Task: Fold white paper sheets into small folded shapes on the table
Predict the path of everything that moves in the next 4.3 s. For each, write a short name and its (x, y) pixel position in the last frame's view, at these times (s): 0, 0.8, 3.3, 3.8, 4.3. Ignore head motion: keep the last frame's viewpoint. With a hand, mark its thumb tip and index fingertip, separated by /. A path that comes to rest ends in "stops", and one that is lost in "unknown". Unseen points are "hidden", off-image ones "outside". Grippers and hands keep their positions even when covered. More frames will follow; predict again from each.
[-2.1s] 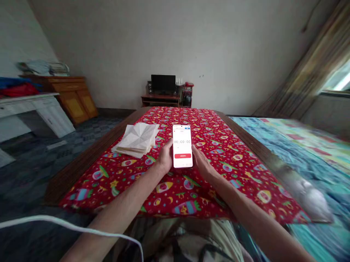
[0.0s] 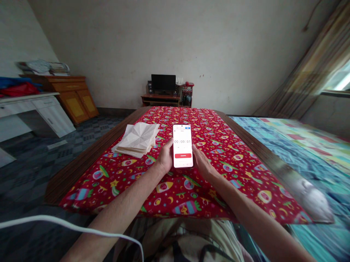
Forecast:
left hand: (174, 138)/(183, 136) (172, 137)/(181, 135) (144, 152)/(140, 140) (141, 149)/(140, 143) (146, 151)/(146, 143)
right hand: (193, 145)/(181, 147) (191, 147)/(183, 150) (272, 161)/(264, 156) (219, 154)/(214, 155) (219, 155)/(215, 155)

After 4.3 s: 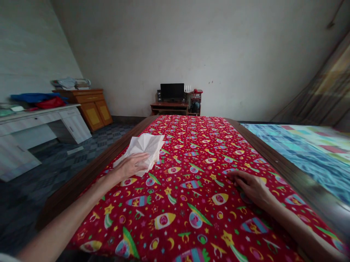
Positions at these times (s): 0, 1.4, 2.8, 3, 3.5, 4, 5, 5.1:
creased white paper sheet: (144, 150) (144, 149) (199, 168) (199, 168) (198, 165) (197, 165) stops
left hand: (148, 168)/(149, 158) (144, 157)/(144, 156) (182, 174)/(190, 169) (183, 172)/(189, 172) (184, 167)/(183, 174) (186, 168)/(185, 171) (181, 167)/(181, 170) (181, 167)/(181, 170)
right hand: (234, 177)/(228, 175) (234, 181)/(225, 179) (215, 172)/(210, 172) (215, 174)/(210, 175) (213, 169)/(216, 179) (212, 170)/(216, 178) (215, 170)/(217, 181) (215, 171)/(214, 180)

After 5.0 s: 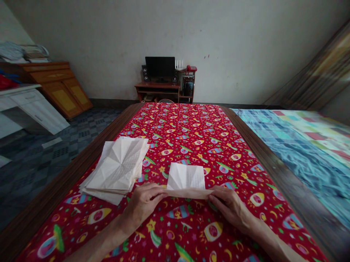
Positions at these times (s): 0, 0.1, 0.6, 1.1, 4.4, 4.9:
creased white paper sheet: (186, 182) (186, 182) (188, 189) (187, 184) (188, 196) (188, 196)
right hand: (209, 195)/(211, 205) (209, 196)/(207, 203) (211, 214)/(201, 199) (210, 201)/(203, 204) unknown

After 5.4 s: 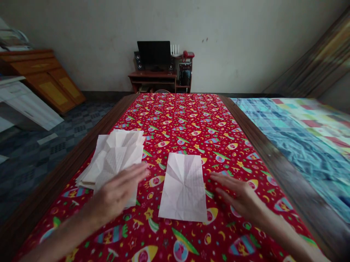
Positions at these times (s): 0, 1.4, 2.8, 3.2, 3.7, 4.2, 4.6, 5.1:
creased white paper sheet: (184, 186) (182, 170) (183, 169) stops
left hand: (141, 195)/(156, 186) (167, 179)/(164, 186) (180, 181)/(187, 169) (184, 188)/(190, 174) (184, 189)/(191, 176) (184, 190)/(189, 179) (175, 192)/(185, 178) (180, 181)/(184, 168)
right hand: (222, 186)/(211, 178) (199, 176)/(205, 186) (197, 169)/(203, 177) (198, 169)/(203, 176) (198, 169)/(204, 177) (185, 192)/(180, 175) (197, 202)/(193, 176) (187, 183)/(184, 165)

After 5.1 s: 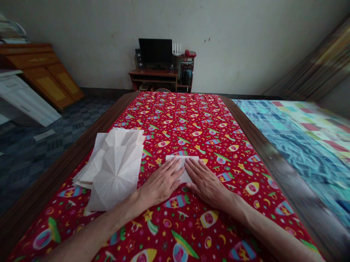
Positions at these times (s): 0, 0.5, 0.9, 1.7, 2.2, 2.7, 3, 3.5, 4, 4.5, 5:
creased white paper sheet: (183, 168) (183, 168) (182, 168) (178, 171) (181, 175) (183, 169) stops
left hand: (181, 182)/(185, 169) (172, 179)/(174, 162) (172, 181)/(173, 163) (165, 173)/(176, 168) (172, 185)/(177, 182) (172, 173)/(174, 172) (171, 170)/(171, 150) (171, 168)/(172, 149) (174, 165)/(175, 151) (181, 186)/(189, 172) (182, 187)/(189, 173)
right hand: (188, 185)/(185, 166) (197, 179)/(195, 162) (185, 188)/(178, 181) (191, 176)/(182, 172) (196, 189)/(190, 185) (194, 181)/(196, 188) (194, 177)/(198, 185) (195, 171)/(199, 180) stops

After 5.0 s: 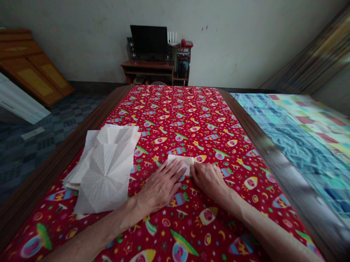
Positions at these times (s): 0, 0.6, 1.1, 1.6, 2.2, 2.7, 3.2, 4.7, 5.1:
creased white paper sheet: (182, 164) (181, 164) (182, 165) (182, 165) (181, 165) (182, 164) (180, 172) (181, 168) (181, 168)
left hand: (180, 184)/(187, 170) (180, 185)/(186, 169) (181, 185)/(184, 167) (176, 187)/(179, 168) (169, 176)/(174, 174) (167, 172)/(173, 169) (173, 186)/(177, 186) (175, 187)/(182, 180) (172, 190)/(182, 180)
right hand: (194, 167)/(197, 174) (188, 196)/(183, 174) (187, 190)/(183, 169) (189, 190)/(186, 170) (193, 175)/(197, 172) (195, 174)/(196, 177) (192, 187)/(190, 189) (189, 180)/(192, 185) (196, 194)/(187, 187)

